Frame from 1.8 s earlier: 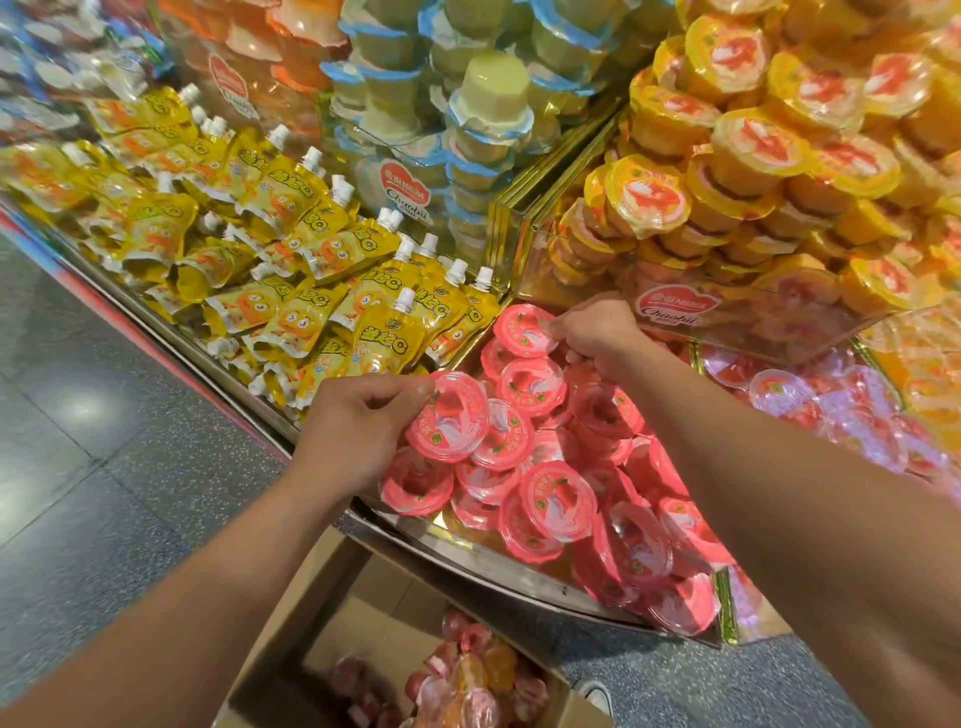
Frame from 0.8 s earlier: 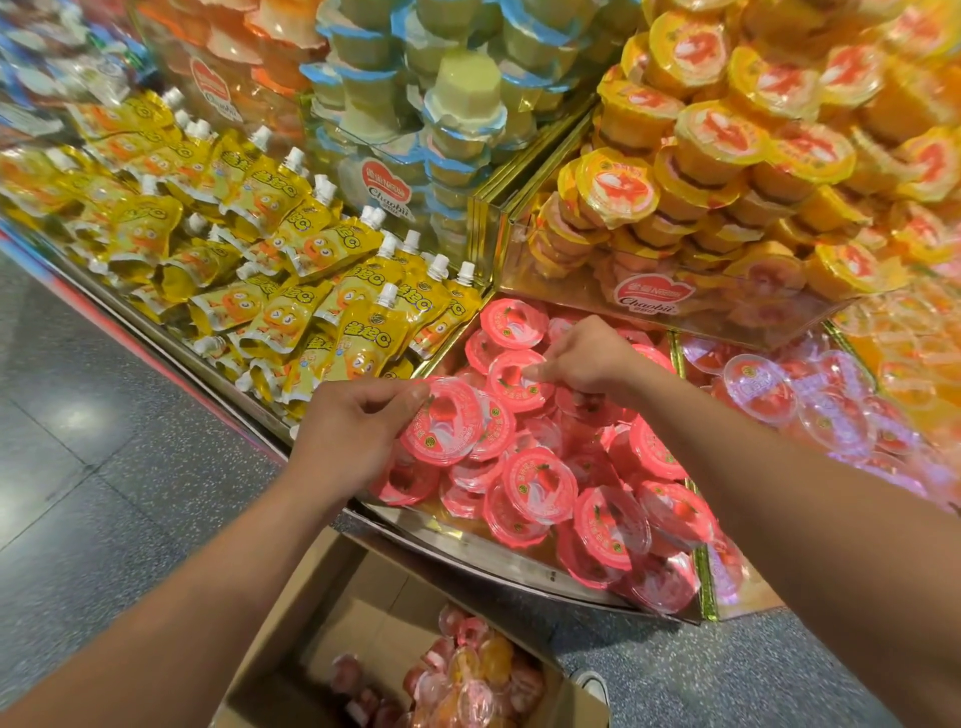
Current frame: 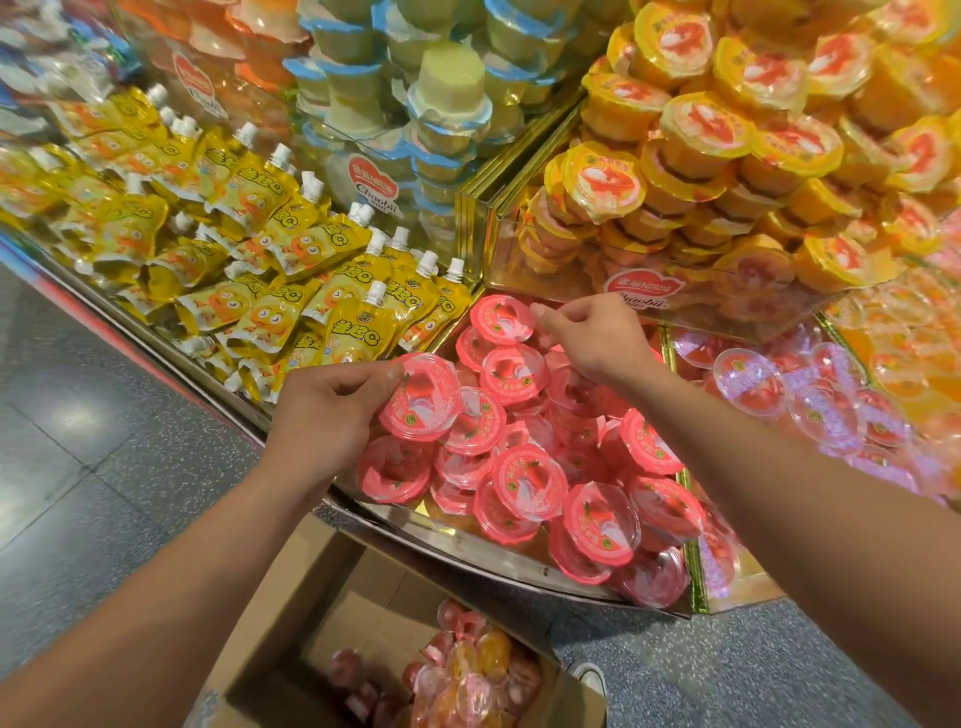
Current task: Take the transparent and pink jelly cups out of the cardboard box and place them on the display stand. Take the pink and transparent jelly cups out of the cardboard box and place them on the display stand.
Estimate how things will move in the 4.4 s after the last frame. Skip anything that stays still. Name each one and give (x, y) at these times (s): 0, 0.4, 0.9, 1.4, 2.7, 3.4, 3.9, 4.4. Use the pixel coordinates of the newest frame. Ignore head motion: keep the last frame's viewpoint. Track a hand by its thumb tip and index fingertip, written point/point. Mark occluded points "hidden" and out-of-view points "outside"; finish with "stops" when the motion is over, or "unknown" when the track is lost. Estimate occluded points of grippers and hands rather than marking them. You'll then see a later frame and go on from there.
pink jelly cup: (419, 398) (390, 455) (397, 436) (396, 435) (396, 435) hidden hidden hidden
left hand: (396, 368)/(410, 363) (373, 420)/(374, 423) (389, 406)/(376, 416) (381, 445)/(357, 432) (322, 705)/(333, 593) (376, 625)/(366, 579) (365, 654)/(346, 632) (363, 670)/(340, 646)
right hand: (533, 301)/(546, 344) (547, 299)/(534, 334) (557, 314)/(546, 347) (488, 425)/(497, 390) (354, 722)/(369, 634) (394, 660)/(400, 610) (402, 649)/(407, 606) (408, 642)/(415, 605)

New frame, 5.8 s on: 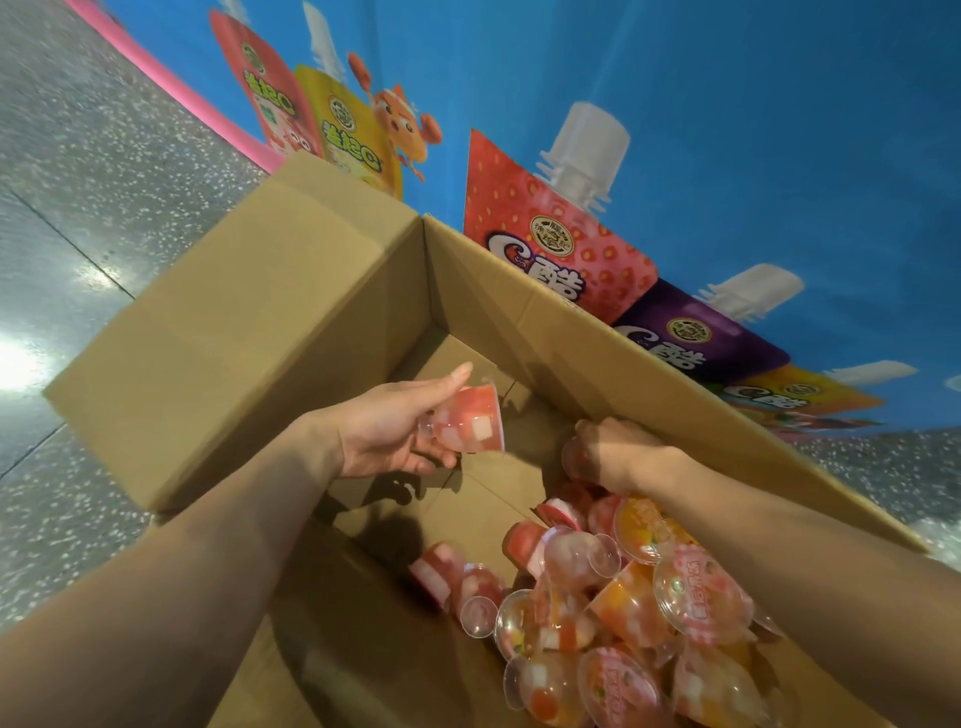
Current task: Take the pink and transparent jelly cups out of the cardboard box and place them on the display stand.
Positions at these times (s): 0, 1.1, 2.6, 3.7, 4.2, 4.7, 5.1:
jelly cup with clear purple lid: (467, 419) (433, 371) hidden hidden hidden hidden hidden
pink jelly cup: (581, 458) (516, 399) outside hidden hidden hidden hidden
left hand: (471, 377)/(484, 416) (449, 346)/(459, 377) unknown
right hand: (577, 460)/(586, 449) (539, 405)/(514, 401) outside unknown

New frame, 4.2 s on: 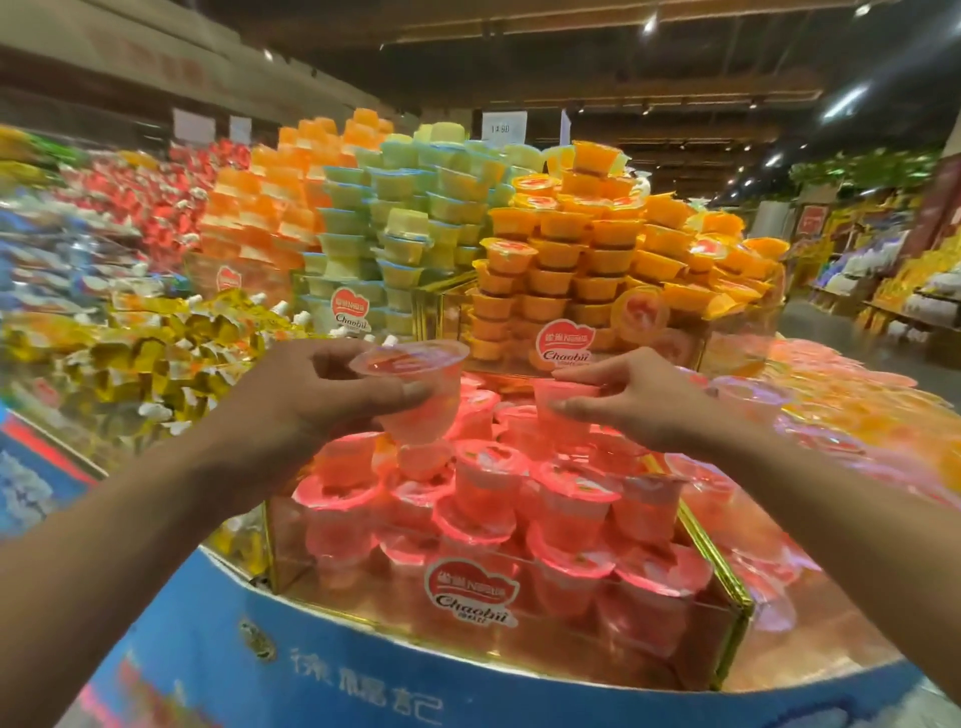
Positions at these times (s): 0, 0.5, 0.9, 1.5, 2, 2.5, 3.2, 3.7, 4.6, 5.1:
jelly cup with clear purple lid: (414, 389) (412, 401) (402, 423) (405, 434) (410, 439) (435, 417) (580, 302) (822, 276) (846, 409) (821, 420)
pink jelly cup: (566, 410) (554, 427) (555, 436) (551, 437) (555, 443) (532, 425) stops
left hand: (430, 397)/(430, 367) (424, 412)/(429, 386) (417, 438)/(420, 400) (415, 459)/(424, 423) (424, 471)/(431, 426) (449, 441)/(454, 404) (615, 359)/(594, 296) (670, 308)/(633, 258) (693, 357)/(641, 329) (610, 365)/(566, 357)
right hand: (552, 404)/(550, 378) (543, 424)/(535, 406) (552, 442)/(533, 412) (560, 453)/(537, 426) (578, 446)/(541, 430) (586, 407)/(551, 369) (589, 313)/(605, 371) (818, 296)/(807, 323) (845, 420)/(846, 447) (823, 345)/(791, 339)

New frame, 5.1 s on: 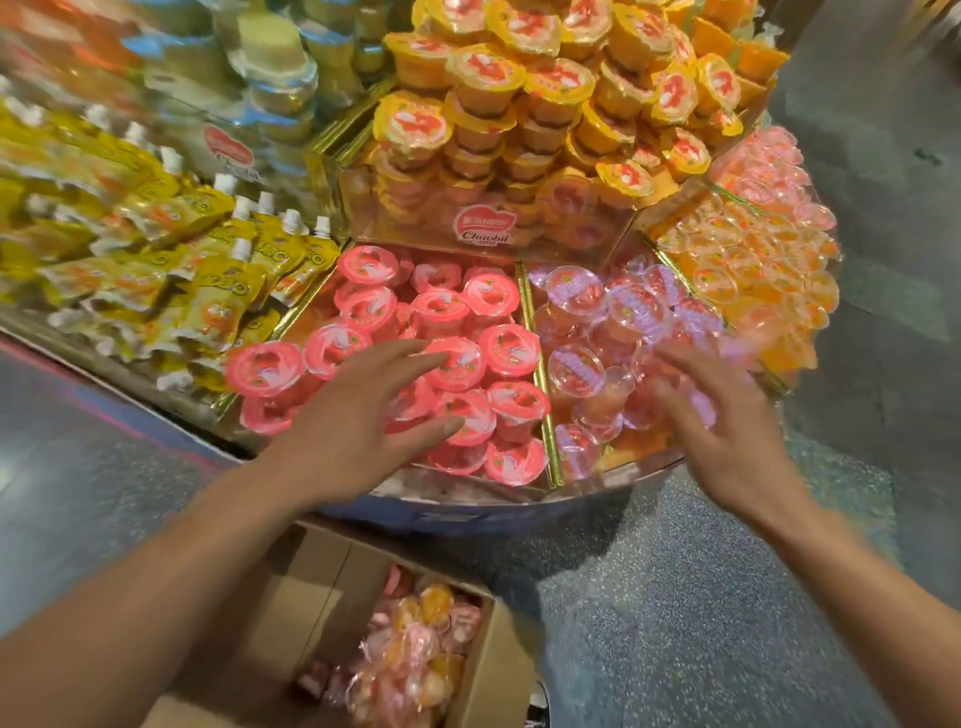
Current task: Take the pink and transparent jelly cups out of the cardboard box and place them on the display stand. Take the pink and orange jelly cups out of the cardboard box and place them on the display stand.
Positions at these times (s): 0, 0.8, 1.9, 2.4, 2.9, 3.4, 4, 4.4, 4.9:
clear stemmed jelly cup with pink label: (419, 641) (419, 641) (413, 652) (419, 640) (402, 624) (390, 629) (383, 619) (372, 616) (361, 614)
left hand: (463, 425)/(449, 353) (263, 642)/(303, 518) (385, 634)/(392, 580) (379, 645)/(387, 587) (389, 657)/(404, 610) (379, 657)/(395, 605) (379, 629)/(388, 626) (369, 625)/(377, 623) (358, 623)/(364, 623)
right hand: (652, 379)/(647, 342) (325, 652)/(377, 548) (414, 678)/(404, 627) (416, 662)/(417, 614) (402, 655)/(406, 591) (395, 660)/(390, 589) (385, 655)/(390, 588) (429, 618)/(437, 596) (431, 603)/(440, 604)

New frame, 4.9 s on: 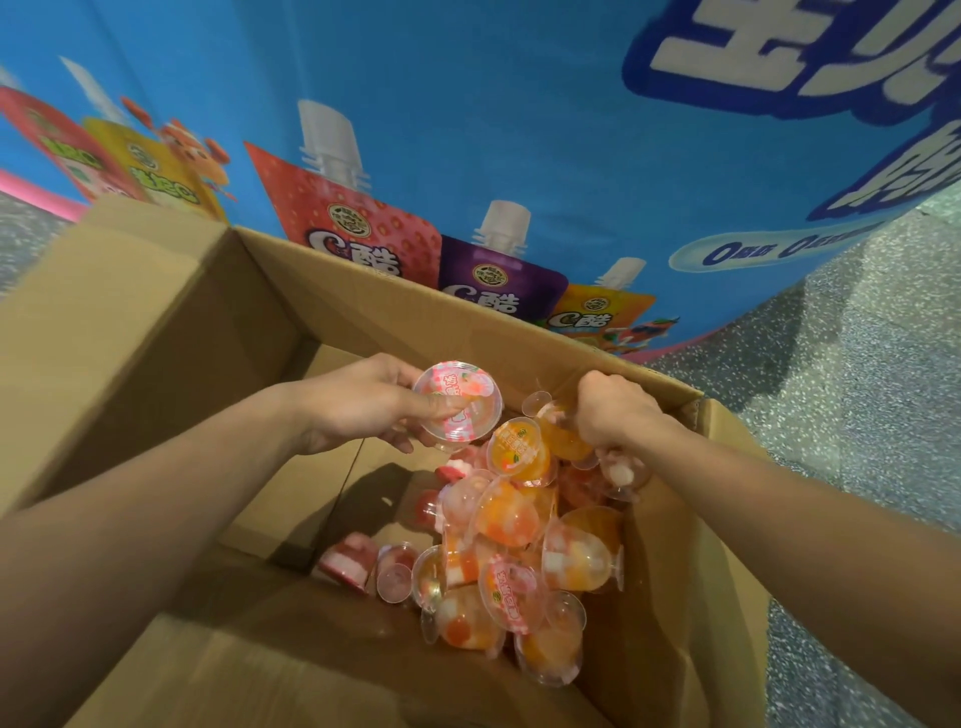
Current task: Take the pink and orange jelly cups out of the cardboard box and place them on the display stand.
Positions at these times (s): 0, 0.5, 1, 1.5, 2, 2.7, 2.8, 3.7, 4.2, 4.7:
clear stemmed jelly cup with pink label: (456, 402) (450, 394) (463, 385) (524, 285) hidden hidden hidden hidden hidden hidden
orange stemmed jelly cup: (565, 435) (568, 444) (576, 402) (787, 228) hidden hidden hidden hidden hidden hidden
left hand: (459, 407)/(462, 423) (453, 396)/(458, 412) (472, 385)/(470, 401) (515, 263)/(514, 284) unknown
right hand: (563, 418)/(585, 417) (560, 437)/(588, 438) (573, 412)/(566, 371) (709, 306)/(722, 197) unknown

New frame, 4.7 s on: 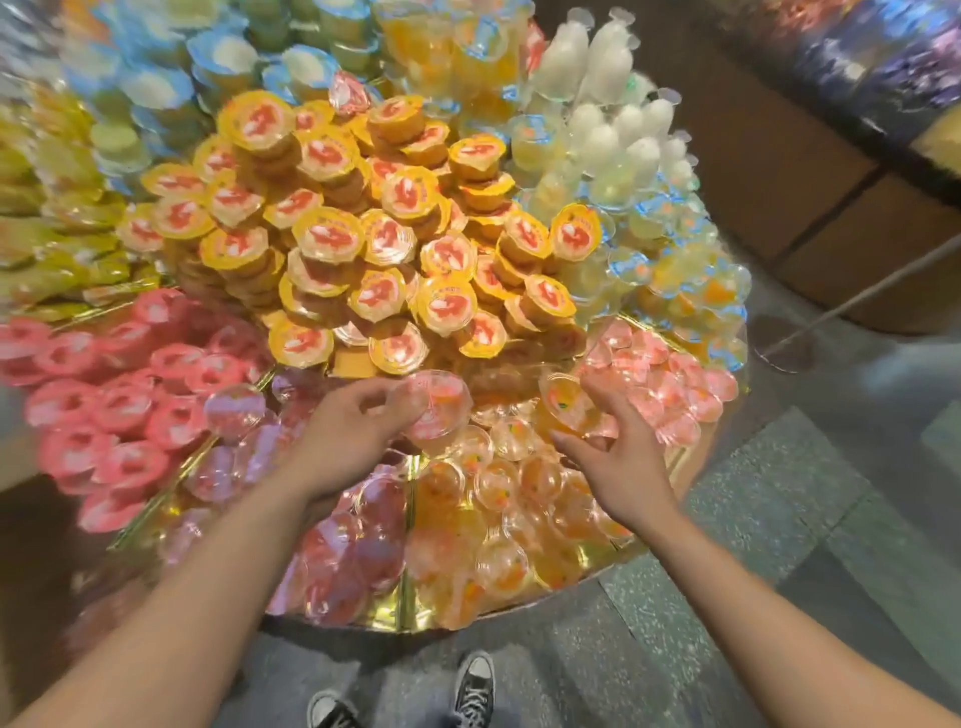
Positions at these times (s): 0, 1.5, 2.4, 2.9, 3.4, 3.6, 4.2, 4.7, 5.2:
clear stemmed jelly cup with pink label: (432, 408) (421, 468) (376, 437) (380, 434) (380, 434) (380, 434) (380, 434) hidden hidden
orange stemmed jelly cup: (569, 405) (509, 472) (505, 468) (480, 462) (480, 462) hidden hidden hidden hidden
left hand: (423, 397)/(424, 405) (421, 463)/(413, 454) (374, 435)/(350, 427) (377, 478)/(333, 446) (163, 603)/(124, 502) outside outside outside outside
right hand: (545, 433)/(573, 378) (498, 505)/(525, 425) (511, 453)/(533, 392) (466, 473)/(473, 415) (214, 580)/(281, 465) (5, 663)/(123, 506) outside outside outside

